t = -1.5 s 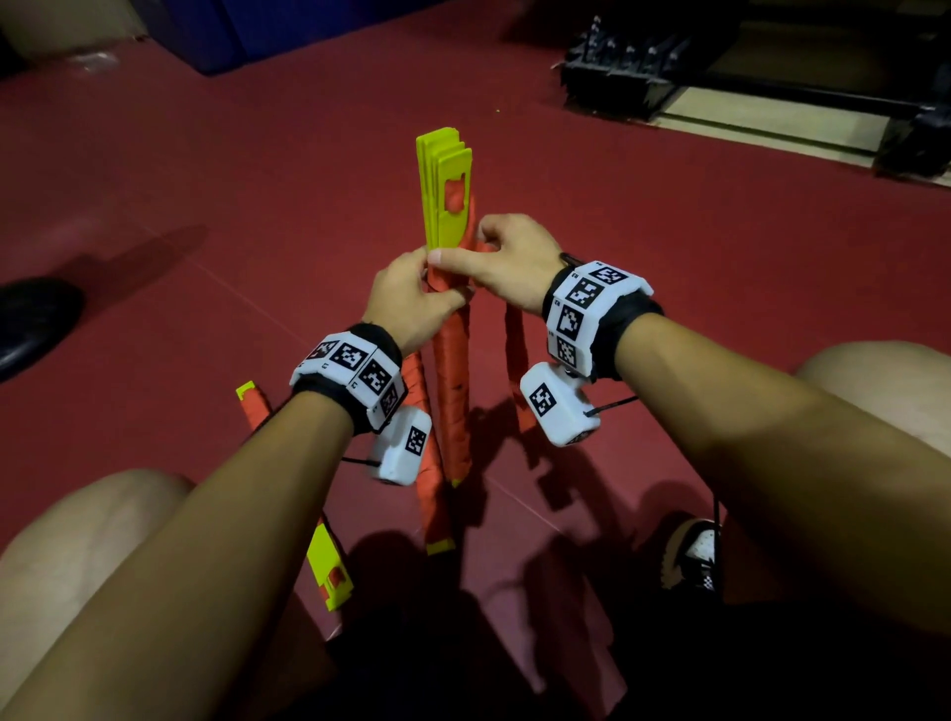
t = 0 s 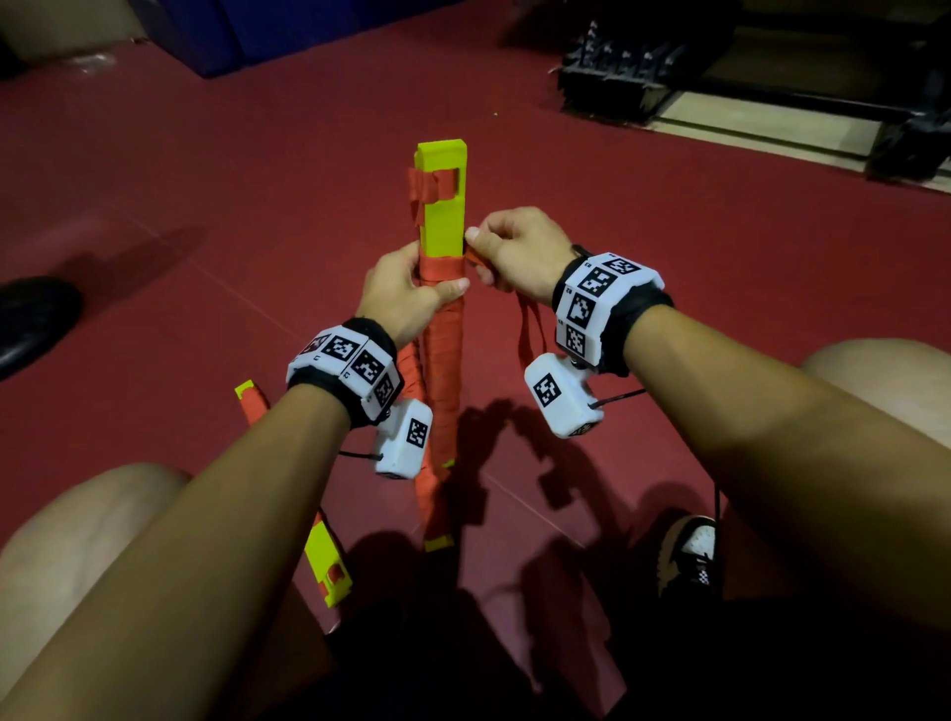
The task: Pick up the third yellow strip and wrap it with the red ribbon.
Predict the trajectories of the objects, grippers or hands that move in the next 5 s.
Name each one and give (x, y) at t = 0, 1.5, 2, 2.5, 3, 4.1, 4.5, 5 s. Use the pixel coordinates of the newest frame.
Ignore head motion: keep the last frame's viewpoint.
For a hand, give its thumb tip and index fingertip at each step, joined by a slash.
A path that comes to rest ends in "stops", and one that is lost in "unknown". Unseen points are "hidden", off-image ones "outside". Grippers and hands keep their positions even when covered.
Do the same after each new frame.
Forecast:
left hand: (474, 280)/(463, 259) (467, 281)/(456, 263) (457, 299)/(461, 271) (476, 295)/(456, 256) (478, 290)/(448, 255) (466, 299)/(461, 252) (449, 293)/(460, 253) (477, 281)/(455, 247)
right hand: (468, 230)/(481, 264) (473, 240)/(474, 267) (455, 251)/(463, 278) (462, 240)/(472, 263) (446, 260)/(477, 273) (438, 247)/(478, 263) (445, 244)/(473, 263) (454, 242)/(473, 267)

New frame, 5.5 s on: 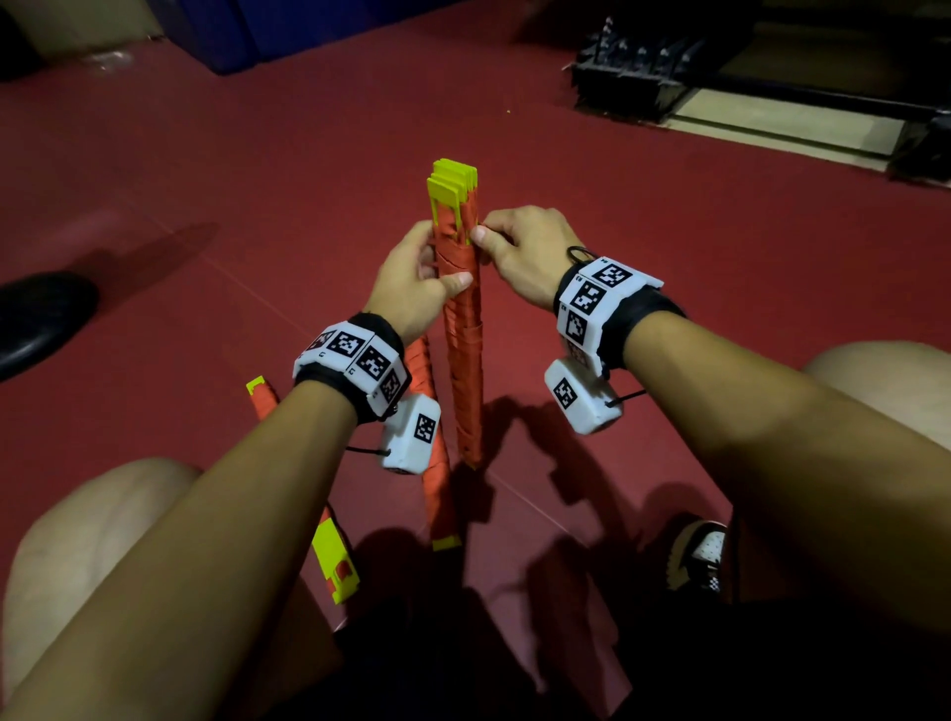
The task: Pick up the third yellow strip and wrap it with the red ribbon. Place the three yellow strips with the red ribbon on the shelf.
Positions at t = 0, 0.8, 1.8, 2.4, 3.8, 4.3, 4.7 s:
yellow strip bundle wrapped in red ribbon: (462, 312) (458, 305) (466, 304) (470, 303) (403, 315) (388, 362) (389, 403)
left hand: (468, 284)/(467, 240) (470, 274)/(467, 234) (462, 279)/(475, 239) (442, 236)/(460, 240) (372, 329)/(398, 311) (387, 411)/(384, 402) (389, 469)/(380, 459)
right hand: (472, 229)/(486, 256) (484, 226)/(490, 248) (473, 239)/(495, 261) (451, 216)/(455, 231) (402, 303)/(408, 300) (406, 396)/(405, 374) (407, 453)/(420, 436)

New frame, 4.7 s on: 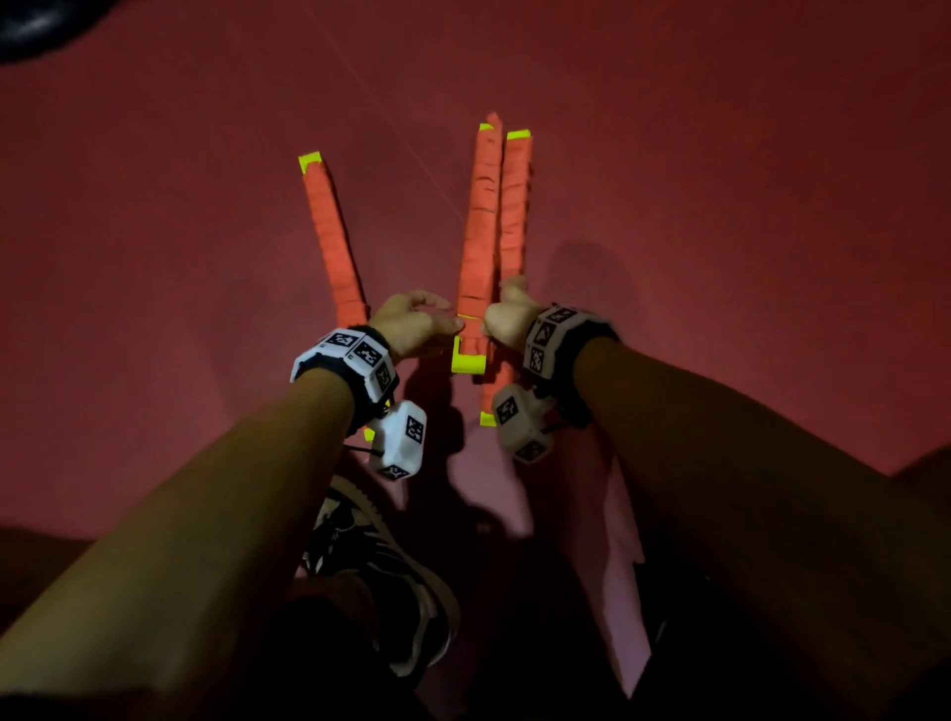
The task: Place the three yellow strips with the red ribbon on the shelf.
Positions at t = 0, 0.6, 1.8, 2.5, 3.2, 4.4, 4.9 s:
yellow strip bundle wrapped in red ribbon: (480, 245) (472, 257) (479, 267) (477, 261) (546, 198) hidden hidden
yellow strip bundle partly wrapped in red ribbon: (342, 282) (352, 265) (466, 257) (483, 245) (668, 171) hidden hidden
yellow strip bundle wrapped in red ribbon: (511, 268) (511, 268) (510, 269) (501, 264) (566, 197) hidden hidden
left hand: (460, 329)/(452, 313) (393, 358)/(364, 354) (468, 372)/(467, 347) (492, 350)/(477, 334) (558, 232)/(556, 243) unknown
right hand: (486, 316)/(503, 298) (447, 348)/(483, 332) (473, 356)/(505, 342) (489, 356)/(490, 352) (563, 246)/(586, 254) unknown

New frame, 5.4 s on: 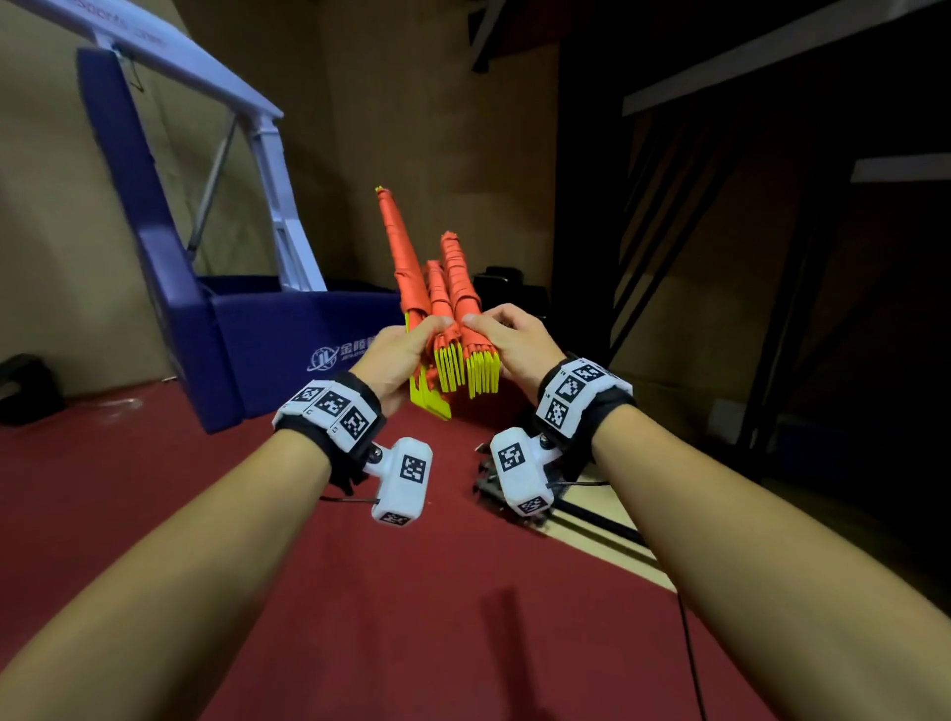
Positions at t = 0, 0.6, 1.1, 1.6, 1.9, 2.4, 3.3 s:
yellow strip bundle wrapped in red ribbon: (441, 315) (644, 242) (820, 216) (919, 184) outside outside outside
yellow strip bundle partly wrapped in red ribbon: (412, 290) (622, 224) (800, 195) (901, 168) outside outside outside
yellow strip bundle wrapped in red ribbon: (467, 303) (665, 235) (842, 205) (942, 178) outside outside outside
left hand: (454, 320)/(463, 336) (656, 249)/(658, 264) (832, 217)/(835, 230) (931, 185)/(926, 202) outside outside outside
right hand: (462, 316)/(474, 329) (667, 247)/(672, 256) (844, 216)/(841, 224) (945, 184)/(949, 192) outside outside outside

